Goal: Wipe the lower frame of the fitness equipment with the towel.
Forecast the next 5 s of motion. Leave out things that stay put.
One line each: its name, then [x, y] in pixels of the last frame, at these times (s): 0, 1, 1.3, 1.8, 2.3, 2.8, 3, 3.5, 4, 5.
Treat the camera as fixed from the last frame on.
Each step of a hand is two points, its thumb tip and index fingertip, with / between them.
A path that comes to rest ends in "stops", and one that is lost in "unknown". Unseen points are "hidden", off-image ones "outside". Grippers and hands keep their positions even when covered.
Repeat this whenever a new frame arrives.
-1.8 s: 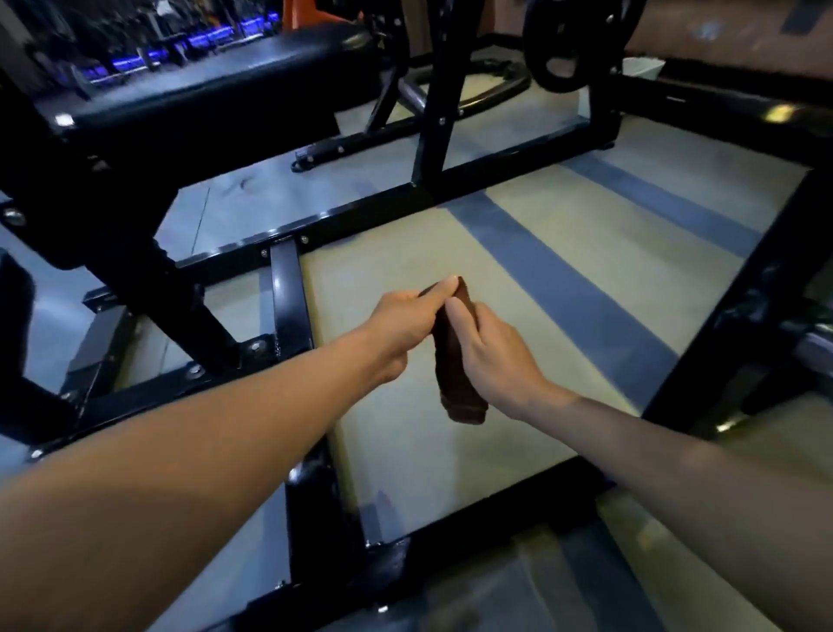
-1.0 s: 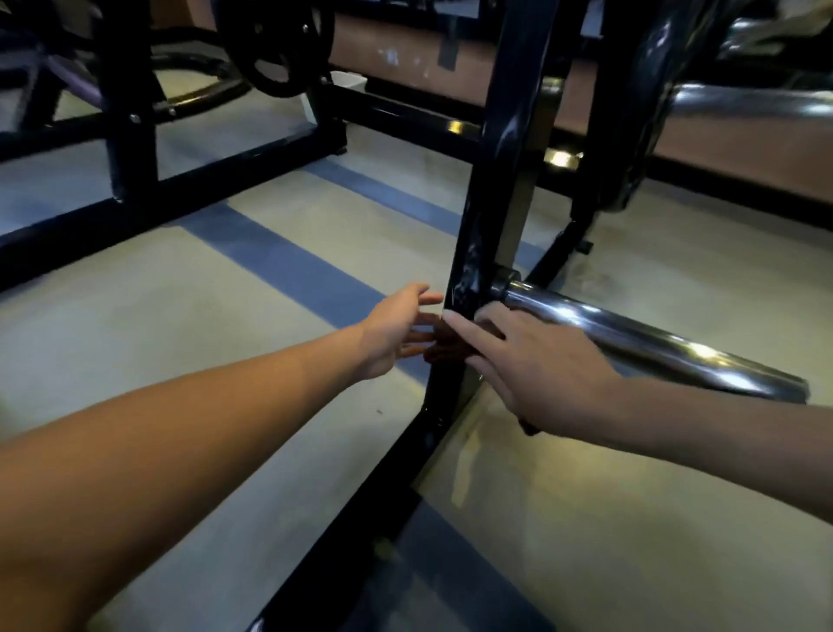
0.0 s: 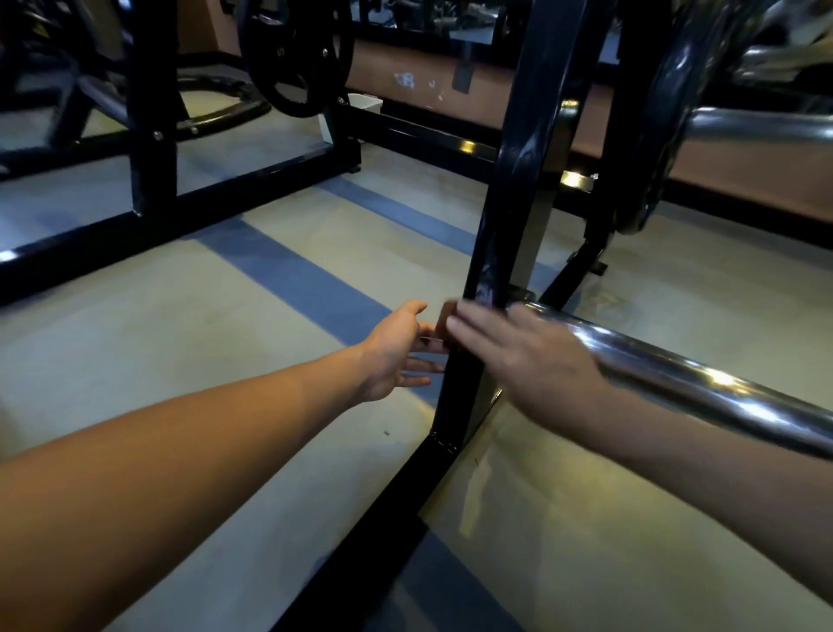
brown towel: [449, 323] [446, 367] [467, 281] [459, 311] [447, 341] [450, 359] [469, 277] [476, 258] [467, 325] [449, 367]
right hand: [501, 352]/[459, 317] [499, 400]/[457, 364] [500, 312]/[485, 258] [495, 340]/[472, 292] [489, 379]/[460, 335] [492, 398]/[458, 361] [498, 290]/[485, 246] [497, 269]/[491, 219] [494, 340]/[477, 297] [484, 394]/[452, 354]

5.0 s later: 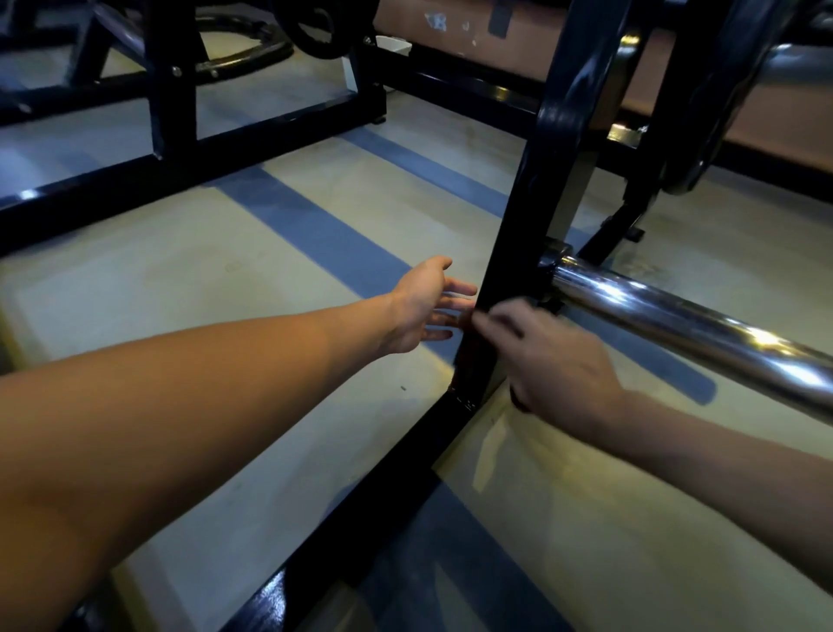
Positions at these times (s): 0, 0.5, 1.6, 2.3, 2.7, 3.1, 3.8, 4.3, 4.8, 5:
brown towel: [474, 322] [450, 393] [482, 316] [498, 271] [492, 400] [464, 391] [324, 266] [315, 267] [331, 274] [338, 283]
left hand: [445, 265]/[476, 298] [444, 270]/[475, 301] [459, 255]/[486, 301] [456, 255]/[482, 303] [452, 264]/[458, 295] [429, 344]/[425, 354] [282, 240]/[304, 226] [236, 246]/[243, 251] [265, 244]/[265, 237] [265, 245]/[254, 226]
right hand: [509, 351]/[477, 308] [490, 405]/[448, 372] [506, 322]/[489, 285] [523, 292]/[517, 248] [470, 355]/[463, 339] [453, 341]/[432, 348] [342, 226]/[334, 246] [361, 191]/[341, 217] [362, 243]/[372, 229] [362, 230]/[391, 185]

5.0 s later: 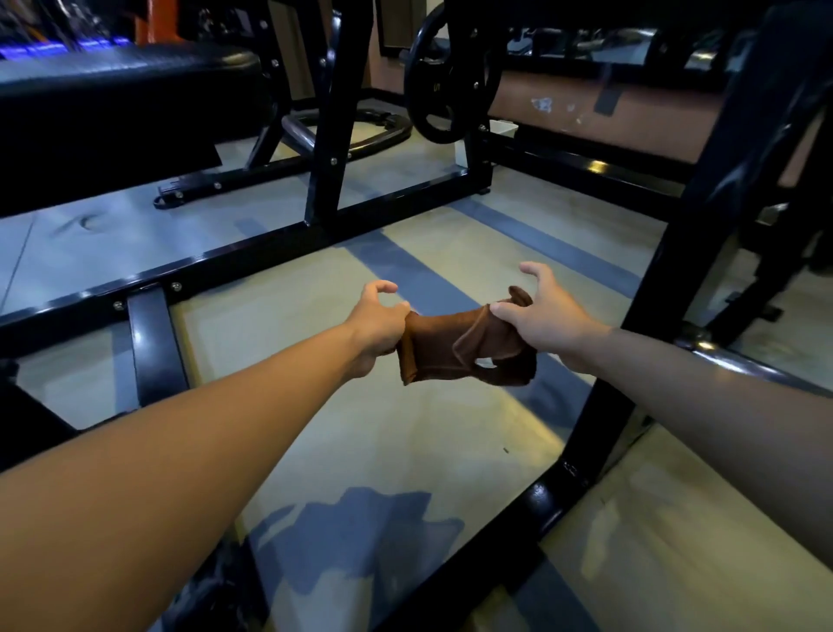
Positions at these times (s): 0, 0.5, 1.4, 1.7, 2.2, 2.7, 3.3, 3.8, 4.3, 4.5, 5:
brown towel: [466, 345] [478, 350] [501, 365] [490, 361] [552, 375] [635, 436] [664, 308] [617, 378] [589, 461] [622, 399] [599, 471]
left hand: [410, 308]/[400, 291] [436, 342]/[440, 343] [454, 294]/[434, 315] [484, 297]/[484, 319] [543, 309]/[548, 325] [636, 344]/[628, 377] [572, 311]/[586, 333] [569, 340]/[578, 362] [562, 338]/[583, 354] [588, 348]/[607, 367] [589, 350]/[609, 370]
right hand: [494, 302]/[520, 263] [501, 361]/[497, 341] [485, 324]/[484, 333] [477, 329]/[472, 338] [538, 333]/[541, 347] [611, 370]/[555, 397] [670, 335]/[667, 268] [641, 403]/[606, 356] [603, 487]/[546, 440] [636, 437]/[599, 392] [639, 509]/[582, 463]

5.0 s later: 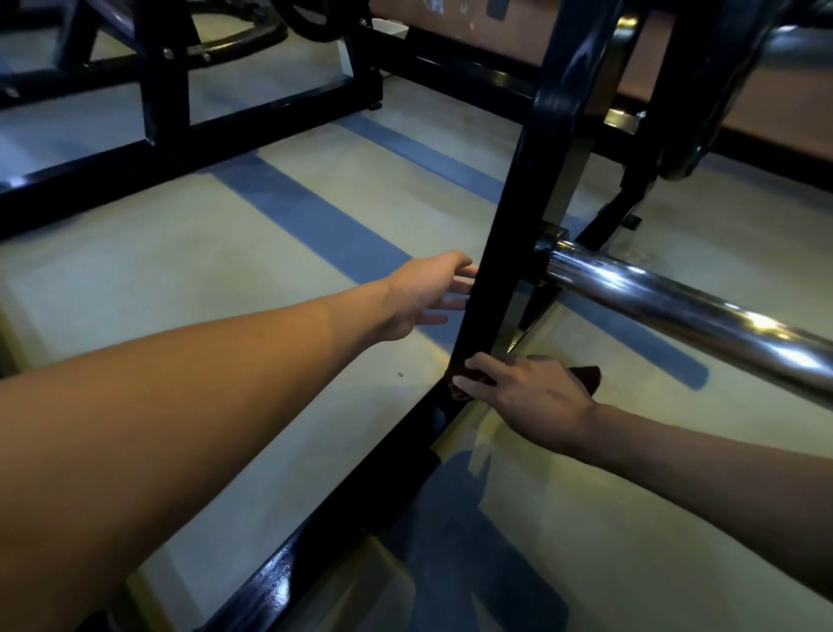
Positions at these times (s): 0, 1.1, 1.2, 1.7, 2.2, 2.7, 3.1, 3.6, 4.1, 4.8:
brown towel: [479, 378] [499, 281] [469, 316] [462, 373] [492, 286] [442, 360] [466, 299] [472, 266] [477, 271] [517, 132]
left hand: [461, 260]/[483, 280] [454, 251]/[480, 281] [455, 249]/[481, 279] [454, 249]/[484, 282] [451, 231]/[481, 278] [445, 234]/[476, 277] [450, 228]/[478, 267] [451, 214]/[488, 265] [452, 191]/[497, 235] [451, 159]/[495, 185]
right hand: [514, 406]/[463, 373] [506, 312]/[487, 280] [486, 339]/[461, 312] [497, 403]/[457, 367] [502, 319]/[483, 281] [463, 355]/[438, 332] [504, 319]/[476, 271] [498, 296]/[489, 262] [508, 290]/[495, 259] [530, 155]/[536, 107]

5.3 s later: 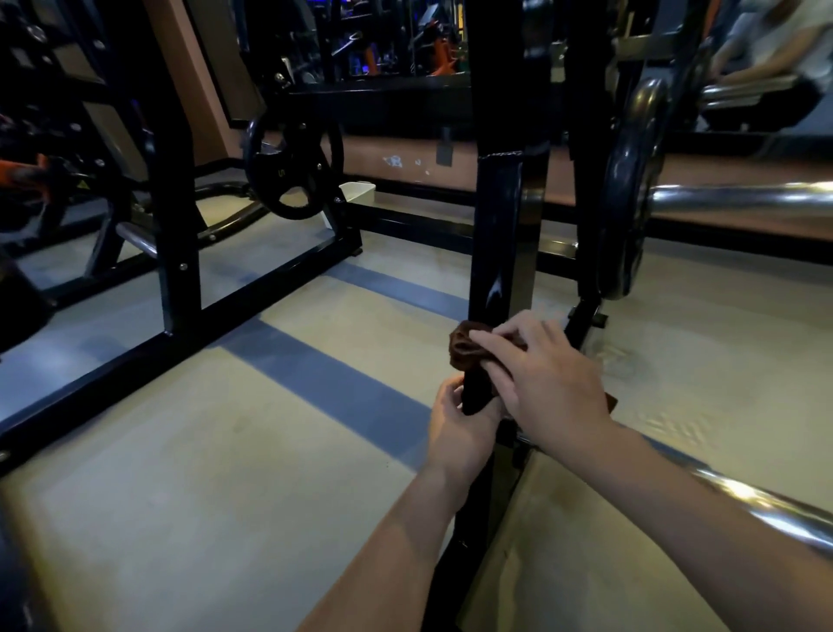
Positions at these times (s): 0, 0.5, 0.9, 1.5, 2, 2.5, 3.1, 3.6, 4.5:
brown towel: [474, 347] [477, 321] [478, 262] [473, 287] [476, 260] [479, 237] [462, 291] [461, 281] [466, 187]
right hand: [489, 366]/[481, 333] [493, 342]/[487, 305] [501, 271]/[501, 236] [501, 310]/[487, 260] [501, 265]/[493, 235] [511, 253]/[494, 197] [504, 308]/[478, 274] [503, 302]/[475, 266] [490, 186]/[482, 154]

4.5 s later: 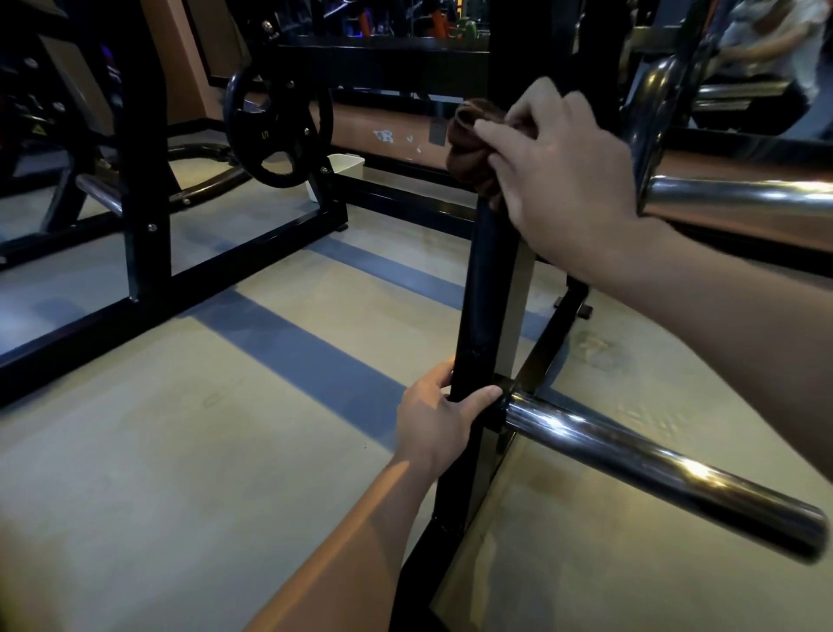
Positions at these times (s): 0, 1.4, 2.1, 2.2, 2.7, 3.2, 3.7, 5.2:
brown towel: [475, 150] [461, 392] [440, 409] [454, 410] [492, 259] [467, 345] [473, 340] [454, 353]
left hand: [498, 391]/[479, 373] [465, 434]/[404, 362] [433, 458]/[431, 451] [441, 464]/[447, 459] [437, 386]/[446, 401] [420, 365]/[450, 379] [411, 374]/[439, 380] [424, 367]/[461, 379]
right hand: [502, 150]/[496, 113] [493, 426]/[471, 392] [466, 375]/[438, 385] [443, 384]/[426, 389] [506, 278]/[499, 232] [484, 376]/[460, 347] [500, 351]/[469, 319] [492, 392]/[458, 341]

